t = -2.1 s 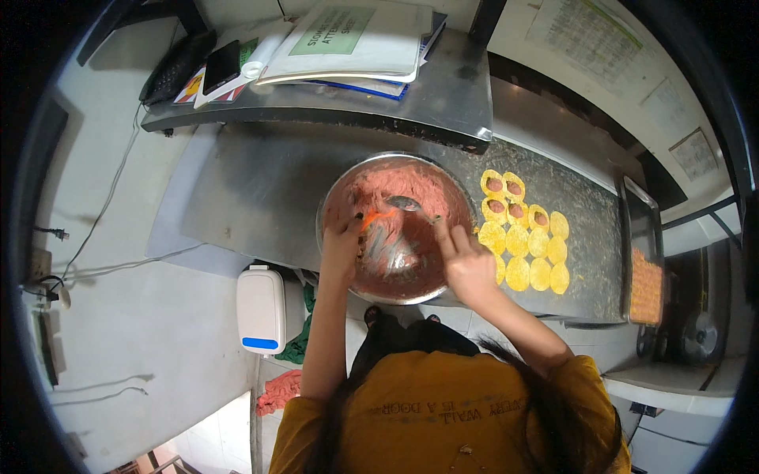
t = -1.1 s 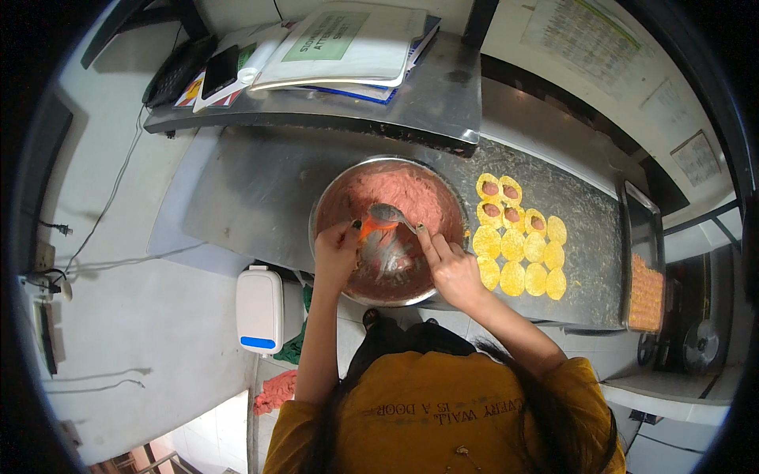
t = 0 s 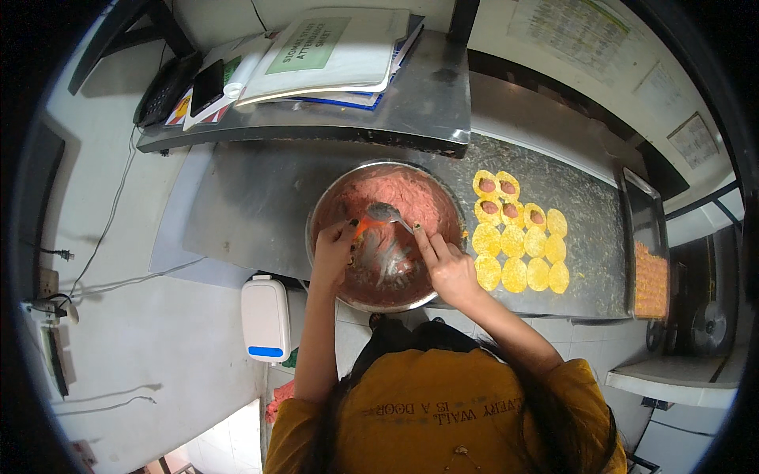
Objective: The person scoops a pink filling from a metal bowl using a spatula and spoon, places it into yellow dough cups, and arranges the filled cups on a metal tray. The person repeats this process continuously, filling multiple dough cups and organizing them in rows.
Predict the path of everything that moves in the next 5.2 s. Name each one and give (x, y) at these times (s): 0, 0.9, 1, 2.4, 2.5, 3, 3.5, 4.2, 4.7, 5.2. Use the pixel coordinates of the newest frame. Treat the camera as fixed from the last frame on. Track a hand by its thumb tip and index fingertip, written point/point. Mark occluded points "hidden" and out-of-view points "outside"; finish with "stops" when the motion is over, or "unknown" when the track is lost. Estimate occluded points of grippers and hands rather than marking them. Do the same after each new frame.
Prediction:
orange measuring scoop: (371, 222) (376, 219) (377, 220) (390, 232) (398, 239) (339, 219) (335, 233) (353, 234) (357, 229) (367, 229)
metal spoon: (402, 220) (408, 214) (409, 215) (561, 216) (503, 220) (412, 223) (404, 235) (390, 223) (396, 226) (399, 221)
left hand: (351, 223)/(360, 234) (357, 226)/(358, 228) (360, 226)/(360, 228) (362, 236)/(366, 232) (369, 240)/(374, 236) (320, 231)/(323, 239) (320, 250)/(322, 260) (329, 243)/(330, 248) (338, 235)/(344, 244) (343, 237)/(343, 244)
right hand: (437, 262)/(420, 225) (445, 249)/(434, 220) (445, 249)/(434, 222) (563, 242)/(558, 232) (526, 241)/(517, 231) (450, 237)/(447, 235) (417, 252)/(421, 252) (420, 246)/(403, 226) (436, 262)/(418, 230) (435, 258)/(419, 224)

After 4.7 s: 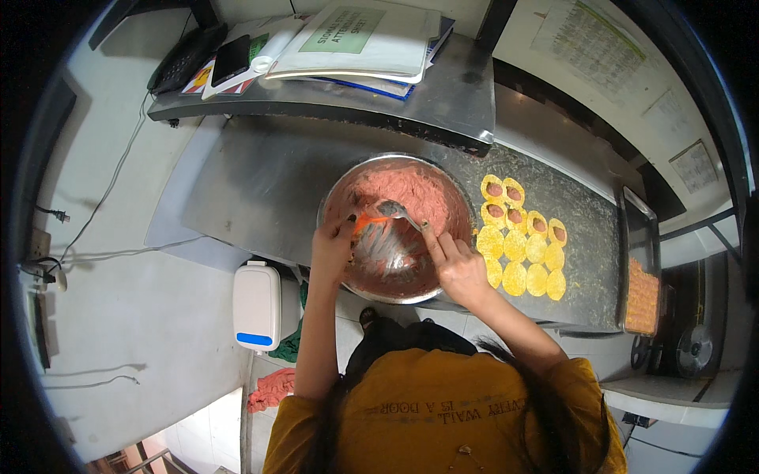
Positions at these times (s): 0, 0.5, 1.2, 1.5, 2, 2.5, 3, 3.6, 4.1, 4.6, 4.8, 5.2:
orange measuring scoop: (369, 218) (378, 218) (382, 220) (378, 215) (377, 221) (372, 211) (372, 208) (371, 206) (381, 213) (380, 207) (381, 212) (389, 217)
metal spoon: (409, 218) (413, 213) (410, 213) (407, 217) (404, 218) (413, 209) (429, 195) (421, 211) (419, 207) (411, 208) (414, 206) (428, 214)
left hand: (350, 222)/(354, 232) (354, 225)/(352, 232) (359, 230)/(359, 235) (360, 221)/(360, 221) (354, 224)/(360, 222) (351, 218)/(352, 217) (353, 216)/(354, 212) (349, 219)/(352, 221) (364, 218)/(366, 216) (365, 213)/(364, 216) (366, 215)/(365, 219) (378, 230)/(374, 228)
right hand: (445, 256)/(432, 223) (445, 253)/(433, 218) (438, 236)/(428, 225) (433, 261)/(426, 225) (436, 255)/(425, 223) (444, 248)/(435, 216) (453, 246)/(445, 209) (444, 242)/(434, 215) (441, 242)/(433, 215) (439, 252)/(431, 222) (445, 247)/(434, 219) (456, 240)/(445, 235)

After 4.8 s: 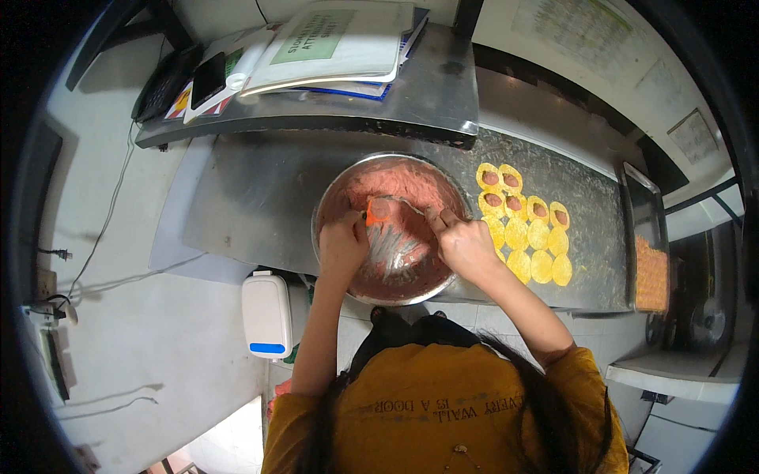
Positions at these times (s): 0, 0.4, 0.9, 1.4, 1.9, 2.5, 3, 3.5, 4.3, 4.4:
orange measuring scoop: (376, 213) (385, 218) (378, 204) (411, 237) (355, 212) (349, 210) (352, 218) (373, 219) (381, 220) (391, 219)
metal spoon: (409, 205) (424, 212) (551, 205) (489, 217) (407, 205) (414, 242) (420, 223) (423, 218) (424, 215) (431, 217)
left hand: (361, 219)/(361, 223) (375, 232)/(371, 230) (358, 216)/(357, 213) (381, 236)/(383, 231) (331, 225)/(334, 226) (334, 232)/(333, 230) (331, 232)/(331, 235) (351, 226)/(354, 236) (361, 228)/(361, 230) (369, 232)/(368, 232)
right hand: (444, 243)/(431, 216) (455, 235)/(443, 231) (546, 252)/(550, 235) (511, 250)/(500, 228) (433, 224)/(438, 223) (418, 246)/(426, 246) (445, 234)/(431, 225) (464, 247)/(450, 219) (483, 232)/(459, 217) (486, 219)/(462, 213)

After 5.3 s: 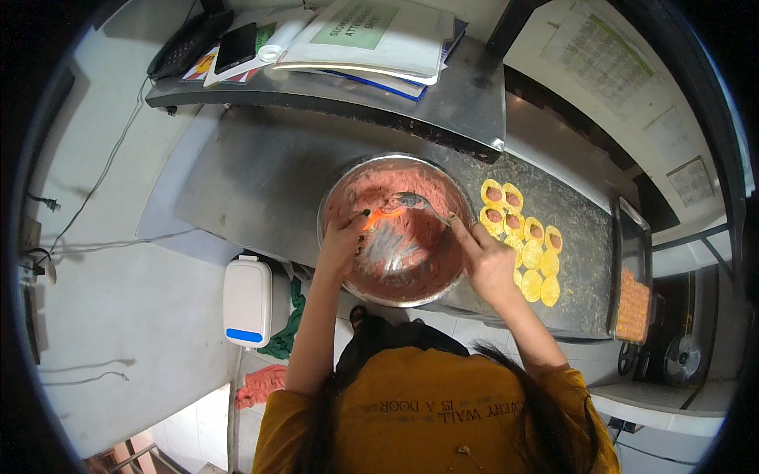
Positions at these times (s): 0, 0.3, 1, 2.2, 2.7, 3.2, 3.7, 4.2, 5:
orange measuring scoop: (383, 213) (386, 221) (384, 225) (381, 219) (363, 201) (382, 214) (372, 206) (380, 208) (371, 212)
metal spoon: (431, 210) (422, 218) (416, 222) (404, 223) (416, 216) (410, 206) (421, 208) (429, 224) (426, 220)
left hand: (364, 213)/(371, 217) (365, 221)/(366, 232) (364, 225)/(361, 233) (361, 221)/(361, 226) (341, 212)/(344, 220) (362, 223)/(359, 221) (351, 212)/(350, 218) (355, 216)/(355, 218) (353, 215)/(361, 219)
right hand: (470, 252)/(457, 219) (454, 256)/(441, 223) (451, 261)/(437, 228) (429, 271)/(423, 234) (442, 244)/(432, 225) (450, 242)/(432, 213) (457, 251)/(442, 219) (473, 243)/(459, 229) (466, 265)/(451, 231)

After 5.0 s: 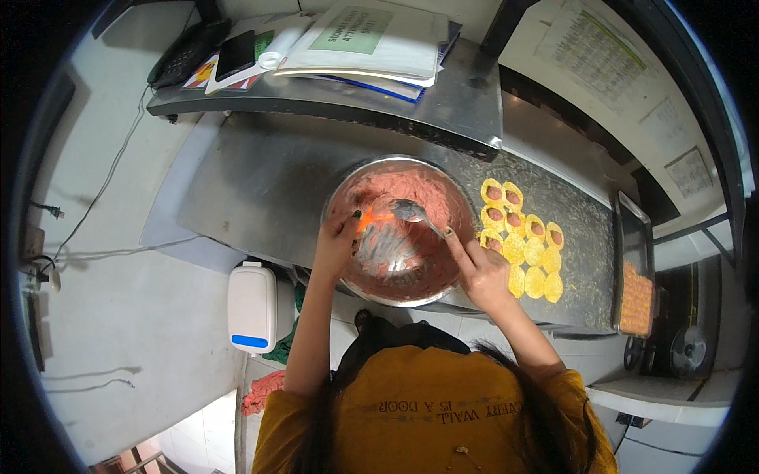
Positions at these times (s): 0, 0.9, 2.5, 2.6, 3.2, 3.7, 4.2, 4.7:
orange measuring scoop: (372, 214) (379, 211) (403, 226) (404, 227) (415, 250) (371, 216) stops
metal spoon: (427, 220) (430, 209) (593, 221) (604, 226) (504, 230) (434, 230) (430, 204) (416, 208)
left hand: (355, 218)/(362, 221) (358, 223)/(355, 226) (390, 235)/(387, 236) (389, 235)/(386, 236) (388, 242)/(388, 241) (346, 220)/(350, 227) (349, 225)/(353, 227) (342, 225)/(347, 226)
right hand: (468, 263)/(452, 230) (461, 251)/(452, 226) (585, 263)/(587, 247) (584, 267)/(588, 252) (527, 257)/(516, 248) (475, 246)/(454, 231) (469, 230)/(453, 211) (460, 234)/(446, 211)

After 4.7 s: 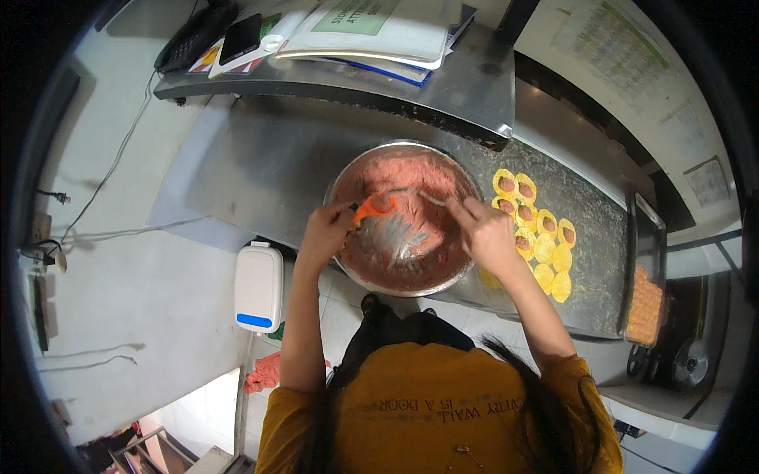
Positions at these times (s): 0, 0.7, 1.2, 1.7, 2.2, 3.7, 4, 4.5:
orange measuring scoop: (375, 207) (343, 201) (345, 207) (362, 210) (368, 221) (382, 207) (376, 192) (395, 191)
metal spoon: (422, 196) (375, 211) (417, 218) (413, 205) (398, 218) (399, 203) (421, 195) (426, 206)
left hand: (346, 210)/(352, 210) (328, 217)/(331, 226) (327, 218)/(327, 228) (340, 221)/(347, 231) (347, 226)/(349, 233) (366, 216)/(364, 218) (360, 199)/(363, 192) (381, 200)/(380, 192)
right hand: (467, 226)/(454, 201) (389, 230)/(395, 227) (446, 227)/(435, 220) (454, 244)/(437, 210) (438, 256)/(420, 224) (429, 248)/(417, 219) (444, 247)/(439, 214) (453, 240)/(451, 228)

